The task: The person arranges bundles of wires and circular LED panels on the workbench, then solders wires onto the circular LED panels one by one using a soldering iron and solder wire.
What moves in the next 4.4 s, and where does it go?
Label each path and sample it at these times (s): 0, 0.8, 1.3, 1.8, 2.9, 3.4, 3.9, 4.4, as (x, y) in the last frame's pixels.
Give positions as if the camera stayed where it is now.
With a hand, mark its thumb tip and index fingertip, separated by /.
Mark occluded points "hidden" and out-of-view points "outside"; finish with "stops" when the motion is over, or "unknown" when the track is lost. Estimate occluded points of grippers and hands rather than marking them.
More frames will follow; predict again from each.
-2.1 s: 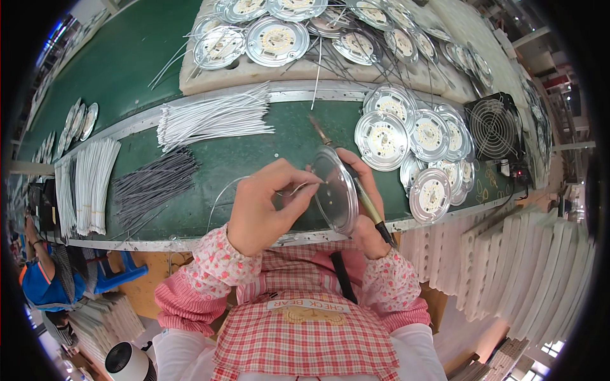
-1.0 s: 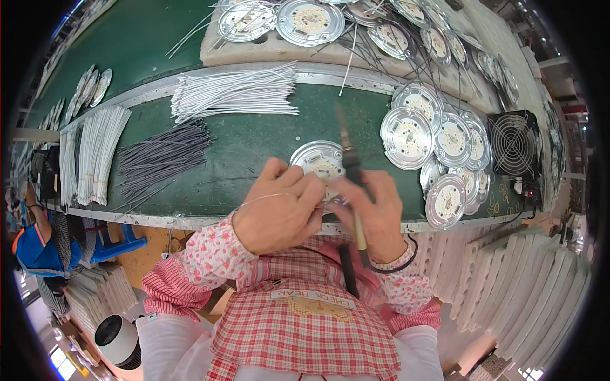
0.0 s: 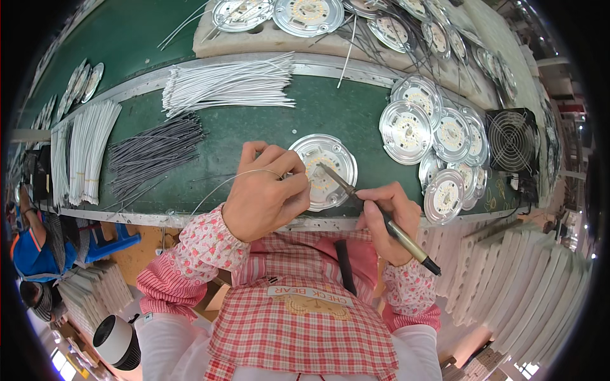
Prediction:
soldering iron: (378, 213) (367, 175) (369, 216) (392, 197) (368, 151) (367, 164) (360, 179) (381, 225)
thin silver solder wire: (243, 172) (249, 185) (226, 80) (280, 134) (260, 142) (254, 150) (258, 149) (246, 162)
round silver LED panel: (320, 171) (320, 173) (334, 210) (360, 153) (337, 167) (333, 176) (325, 178) (326, 177)
grey lead wire: (208, 178) hidden hidden hidden (311, 120) (309, 125) hidden hidden
white lead wire: hidden hidden hidden (278, 142) (300, 155) (293, 158) (221, 206) (215, 194)
left hand: (300, 191)/(297, 191) (288, 187)/(318, 167) (278, 95)/(278, 88) (338, 156)/(344, 148) (316, 164)/(322, 150) (313, 168)/(321, 160) (334, 181)/(315, 164) (301, 186)/(293, 188)
right hand: (365, 205)/(363, 197) (334, 191)/(359, 152) (352, 235)/(361, 202) (364, 177)/(380, 149) (321, 209)/(363, 124) (308, 216)/(365, 133) (310, 210)/(362, 148) (373, 221)/(369, 204)

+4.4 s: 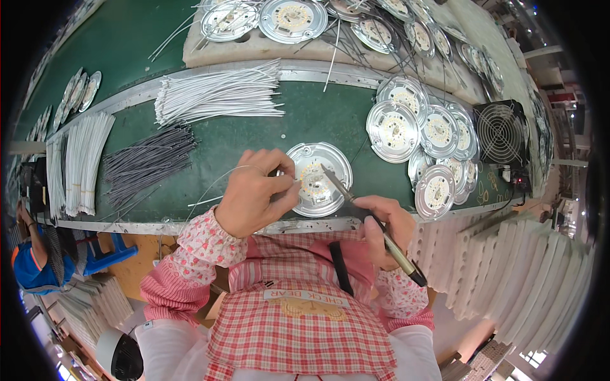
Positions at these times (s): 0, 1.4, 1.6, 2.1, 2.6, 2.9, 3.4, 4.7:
soldering iron: (373, 223) (347, 173) (376, 155) (404, 132) (363, 162) (378, 161) (378, 173) (388, 197)
thin silver solder wire: (238, 168) hidden hidden (245, 136) (138, 164) (164, 146) (241, 140) (234, 156)
round silver LED panel: (316, 179) (314, 172) (330, 151) hidden hidden hidden hidden hidden
round silver LED panel: (394, 130) (394, 130) (394, 130) (384, 125) (339, 167) (350, 166) (354, 170) (321, 171)
grey lead wire: hidden hidden hidden hidden hidden (195, 155) (279, 160) (215, 146)
left hand: (292, 189)/(285, 191) (293, 176)/(310, 149) (335, 145)/(329, 125) outside (182, 153)/(183, 143) (220, 144)/(225, 128) (313, 167)/(318, 157) (300, 165)/(289, 149)
right hand: (365, 220)/(360, 203) (306, 212)/(344, 147) (317, 196)/(376, 130) (356, 152)/(411, 108) (328, 202)/(364, 131) (331, 201)/(378, 134) (360, 212)/(367, 130) (359, 197)/(371, 175)

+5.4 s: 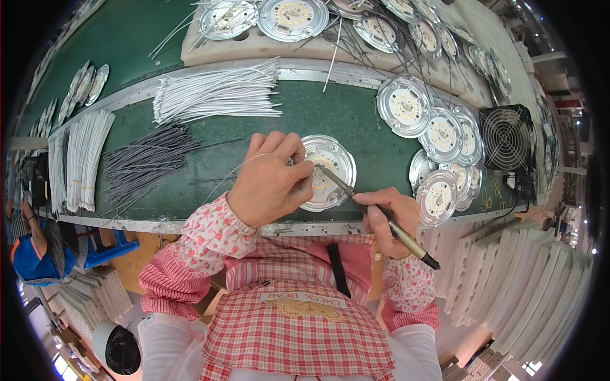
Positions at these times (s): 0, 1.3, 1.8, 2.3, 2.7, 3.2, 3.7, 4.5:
soldering iron: (376, 213) (363, 210) (376, 208) (389, 190) (378, 193) (374, 194) (367, 161) (366, 183)
thin silver solder wire: (255, 156) (213, 104) (177, 134) (266, 160) (268, 177) (266, 183) (243, 159) (265, 159)
round silver LED panel: (319, 172) (333, 205) (342, 192) (355, 165) (353, 169) (348, 172) (332, 170) (327, 180)
grey lead wire: (229, 142) (262, 182) (276, 159) (275, 134) (279, 134) (277, 137) (290, 120) hidden
white lead wire: hidden hidden (222, 129) (273, 163) (264, 164) (263, 168) (244, 160) (247, 150)
left hand: (302, 182)/(300, 179) (259, 117)/(259, 107) (251, 124)/(244, 118) (334, 178)/(335, 171) (329, 180)/(341, 170) (327, 185)/(338, 175) (308, 170)/(316, 157) (310, 167)/(304, 162)
right hand: (370, 208)/(361, 199) (328, 239)/(356, 192) (360, 220)/(365, 198) (366, 184)/(380, 161) (358, 188)/(371, 165) (354, 191)/(367, 168) (320, 211)/(365, 126) (327, 201)/(368, 156)

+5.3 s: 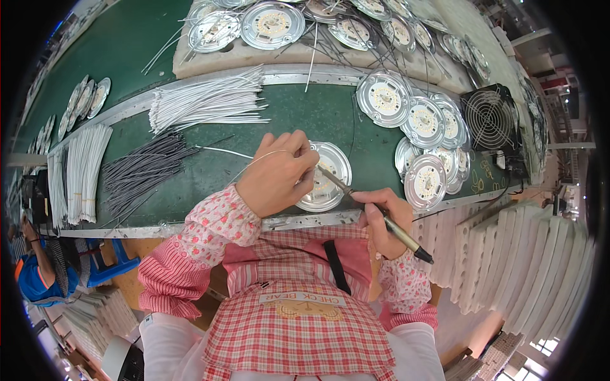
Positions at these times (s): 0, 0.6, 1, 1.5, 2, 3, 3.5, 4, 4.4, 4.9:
soldering iron: (374, 210) (372, 211) (345, 172) (324, 201) (332, 163) (355, 226) (350, 227) (349, 230) (338, 167) (417, 152)
thin silver solder wire: (265, 154) (260, 186) (253, 170) (251, 205) (213, 148) (239, 188) (247, 184) (249, 152) (239, 139) (222, 154)
round silver LED panel: (317, 176) (317, 176) (314, 175) (293, 163) (296, 154) (308, 168) (308, 168) (308, 168) (308, 168) (375, 50)
grey lead wire: (354, 129) (354, 129) (353, 125) (310, 251) (329, 235) (364, 200) (364, 200) (364, 200) hidden hidden
white lead wire: (243, 155) (243, 155) (233, 153) (235, 125) (233, 123) (241, 131) (241, 131) (241, 131) (232, 127) hidden
left hand: (304, 175)/(306, 168) (290, 190)/(316, 168) (288, 182)/(312, 165) (289, 224)/(289, 211) (266, 179)/(264, 162) (296, 194)/(294, 192) (299, 191)/(297, 190) (304, 171)/(300, 168) (303, 153)/(299, 145) (356, 42)/(340, 50)
right hand: (367, 206)/(357, 198) (372, 205)/(359, 197) (324, 190)/(327, 148) (305, 220)/(305, 208) (296, 188)/(317, 147) (353, 224)/(346, 208) (347, 223)/(340, 206) (347, 230)/(341, 215) (299, 191)/(335, 138) (365, 162)/(420, 130)

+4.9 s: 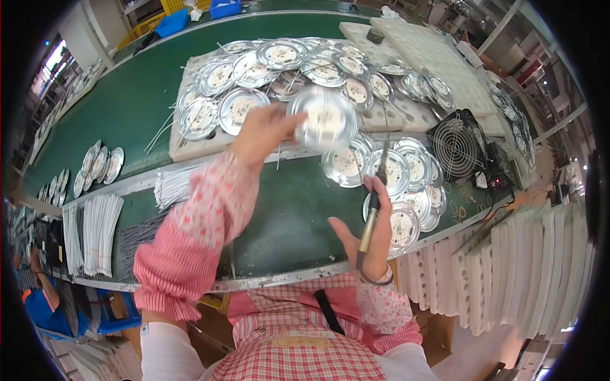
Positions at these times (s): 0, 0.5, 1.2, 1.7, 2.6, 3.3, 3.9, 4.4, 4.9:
soldering iron: (375, 202) (399, 223) (368, 220) (319, 217) (316, 225) (316, 234) (282, 216) (333, 253) (328, 252)
thin silver solder wire: (212, 227) (198, 241) (176, 220) (176, 223) (220, 226) (216, 249) (214, 219) (217, 228) (224, 227)
round silver LED panel: (401, 228) (390, 223) (329, 216) (285, 230) (304, 232) (289, 254) (273, 230) stops
grey lead wire: hidden hidden (197, 223) (203, 229) (244, 238) (254, 254) (224, 253) (203, 251) (203, 251)
left hand: (305, 117)/(295, 125) (246, 74)/(238, 88) (208, 221)/(207, 217) (224, 227)/(222, 222) (281, 237)/(282, 226) (276, 245)/(280, 240) (270, 226)/(259, 220) (262, 239)/(257, 238) (268, 240)/(262, 237)
right hand: (331, 220)/(374, 182) (369, 237)/(404, 201) (338, 238)/(365, 201) (297, 244)/(312, 200) (318, 257)/(312, 195) (286, 293)/(309, 216) (282, 259)/(271, 202) (322, 250)/(316, 240) (318, 251)/(309, 243)

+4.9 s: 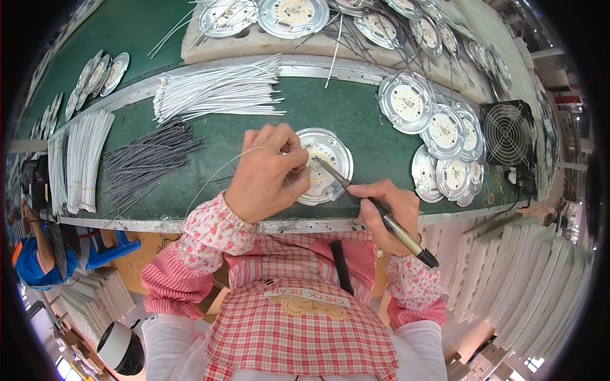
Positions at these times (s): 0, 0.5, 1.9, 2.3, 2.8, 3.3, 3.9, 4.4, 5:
soldering iron: (375, 206) (376, 204) (390, 193) (371, 189) (362, 142) (367, 164) (381, 217) (380, 208) (368, 182)
thin silver solder wire: (248, 150) (240, 176) (277, 133) (269, 145) (251, 142) (257, 138) (260, 148) (267, 142) (249, 176)
round silver LED panel: (316, 167) (316, 167) (357, 149) (358, 161) (332, 157) (327, 166) (325, 169) stops
white lead wire: hidden hidden (272, 153) (264, 161) (248, 167) (235, 169) (234, 159) (234, 159) (228, 160)
left hand: (300, 175)/(295, 171) (287, 178)/(306, 163) (336, 154)/(337, 145) (333, 163)/(340, 152) (315, 162)/(318, 150) (330, 162)/(314, 149) (309, 179)/(298, 179) (314, 172)/(304, 170) (289, 178)/(316, 160)
right hand: (363, 202)/(354, 190) (369, 194)/(358, 185) (364, 170)/(377, 142) (345, 188)/(369, 152) (313, 201)/(356, 107) (319, 197)/(366, 133) (371, 209)/(363, 200) (377, 201)/(363, 194) (326, 201)/(363, 154)

